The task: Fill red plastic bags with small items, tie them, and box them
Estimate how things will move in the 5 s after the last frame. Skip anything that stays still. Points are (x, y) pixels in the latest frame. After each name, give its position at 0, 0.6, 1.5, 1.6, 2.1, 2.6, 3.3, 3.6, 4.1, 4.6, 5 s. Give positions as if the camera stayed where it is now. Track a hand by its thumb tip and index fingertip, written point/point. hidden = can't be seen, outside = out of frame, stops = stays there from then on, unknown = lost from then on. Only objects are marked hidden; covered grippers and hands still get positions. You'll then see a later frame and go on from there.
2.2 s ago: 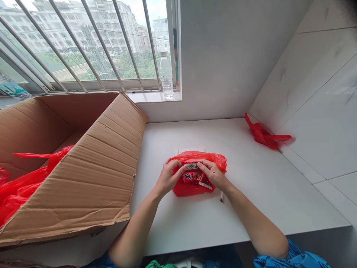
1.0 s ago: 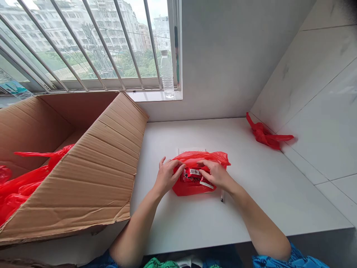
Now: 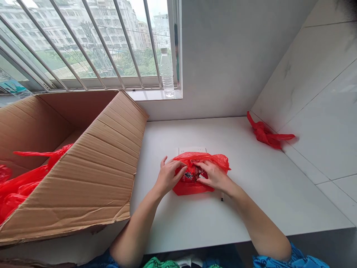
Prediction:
left hand: (186, 167)/(187, 170) (186, 166)/(184, 173) (179, 169)/(184, 168) (178, 170)/(185, 167) (183, 176)/(182, 171) (184, 173)/(186, 169) (183, 164)/(183, 168) (182, 164)/(183, 170) (179, 162)/(181, 168) (173, 158)/(177, 159) (169, 164)/(171, 163)
right hand: (199, 178)/(193, 165) (193, 176)/(190, 171) (193, 174)/(190, 168) (191, 179)/(187, 169) (194, 172)/(188, 163) (191, 171)/(187, 166) (193, 170)/(191, 165) (192, 173)/(191, 170) (194, 169)/(196, 174) (205, 164)/(203, 169) (215, 162)/(208, 158)

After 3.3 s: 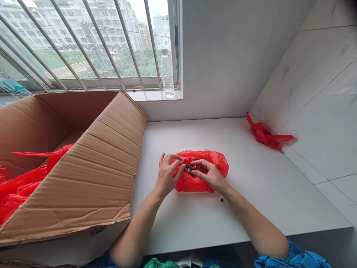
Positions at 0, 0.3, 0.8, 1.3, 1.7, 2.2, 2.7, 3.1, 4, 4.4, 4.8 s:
red plastic bag: (201, 170) (201, 170) (201, 170) (198, 172) (195, 169) (195, 169) (194, 161) (202, 169) (193, 174) (190, 172) (196, 174)
left hand: (183, 165)/(183, 168) (183, 164)/(183, 171) (180, 163)/(181, 169) (174, 158)/(177, 160) (169, 165)/(171, 163) (184, 169)/(180, 171) (156, 123)/(154, 115) (202, 142)/(193, 124) (188, 148)/(193, 148) (168, 146)/(168, 142) (193, 173)/(192, 159)
right hand: (193, 171)/(191, 166) (192, 173)/(191, 170) (194, 169)/(197, 175) (205, 164)/(203, 169) (215, 163)/(208, 158) (218, 153)/(219, 153) (237, 117)/(230, 115) (203, 134)/(192, 140) (194, 149)/(199, 153) (221, 180)/(228, 186) (198, 183)/(197, 154)

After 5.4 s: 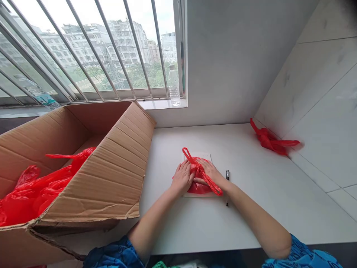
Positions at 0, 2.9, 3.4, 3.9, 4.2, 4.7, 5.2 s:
red plastic bag: (197, 176) (64, 158) stops
red plastic bag: (271, 141) (270, 137) (234, 135) (197, 173) (201, 171) (202, 173) (198, 174)
right hand: (194, 179)/(194, 160) (256, 147)/(258, 143) (244, 134)/(240, 134) (202, 174)/(203, 172) (215, 165)/(214, 168) (208, 176)/(206, 175) (225, 162)/(227, 160)

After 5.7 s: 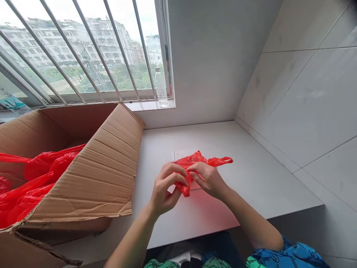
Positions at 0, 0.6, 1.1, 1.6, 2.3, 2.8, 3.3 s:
small red and black packet: hidden hidden (187, 175) (187, 175) (187, 175) (193, 169) (194, 166)
left hand: (179, 182)/(186, 188) (193, 181)/(197, 176) (182, 181)/(178, 176) (189, 180)/(189, 164) (185, 165)/(185, 159) (183, 162)/(183, 157) (177, 161)/(177, 155)
right hand: (194, 174)/(189, 174) (197, 173)/(197, 173) (198, 172)/(201, 172) (197, 162)/(198, 169) (196, 156)/(192, 159) (191, 160)/(191, 168) (194, 156)/(193, 164)

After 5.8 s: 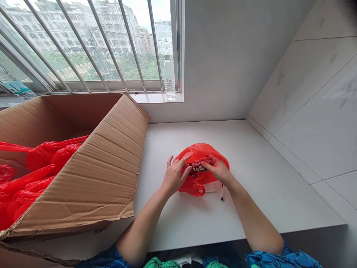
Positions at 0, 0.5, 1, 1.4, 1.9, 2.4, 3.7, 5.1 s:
left hand: (190, 167)/(192, 157) (188, 166)/(192, 160) (188, 167)/(192, 163) (189, 167)/(189, 168) (189, 165)/(187, 169) (188, 166)/(190, 167) (191, 168)/(191, 170) (191, 174)/(190, 171)
right hand: (202, 161)/(198, 160) (198, 168)/(195, 165) (198, 171)/(195, 169) (199, 166)/(197, 166) (198, 163)/(198, 167) (196, 167)/(194, 167) (199, 163)/(196, 162) (197, 177)/(193, 175)

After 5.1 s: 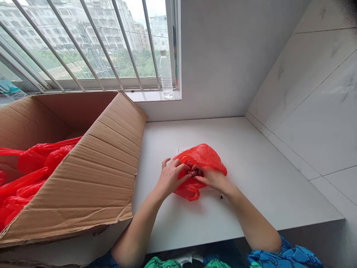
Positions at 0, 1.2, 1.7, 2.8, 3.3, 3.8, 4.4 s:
red plastic bag: (197, 168) (198, 169) (198, 169) (199, 169) (197, 173) (198, 173) (205, 175)
small red and black packet: (194, 171) (193, 168) (190, 165) (192, 160) hidden hidden hidden
left hand: (190, 173)/(188, 171) (190, 170)/(187, 170) (188, 168)/(188, 167) (185, 166)/(187, 160) (190, 213)/(184, 205) (148, 152)/(149, 149) (196, 144)/(201, 134)
right hand: (197, 176)/(192, 175) (195, 163)/(191, 168) (197, 159)/(192, 167) (201, 159)/(199, 164) (206, 160)/(207, 165) (241, 139)/(241, 137) (199, 159)/(199, 123)

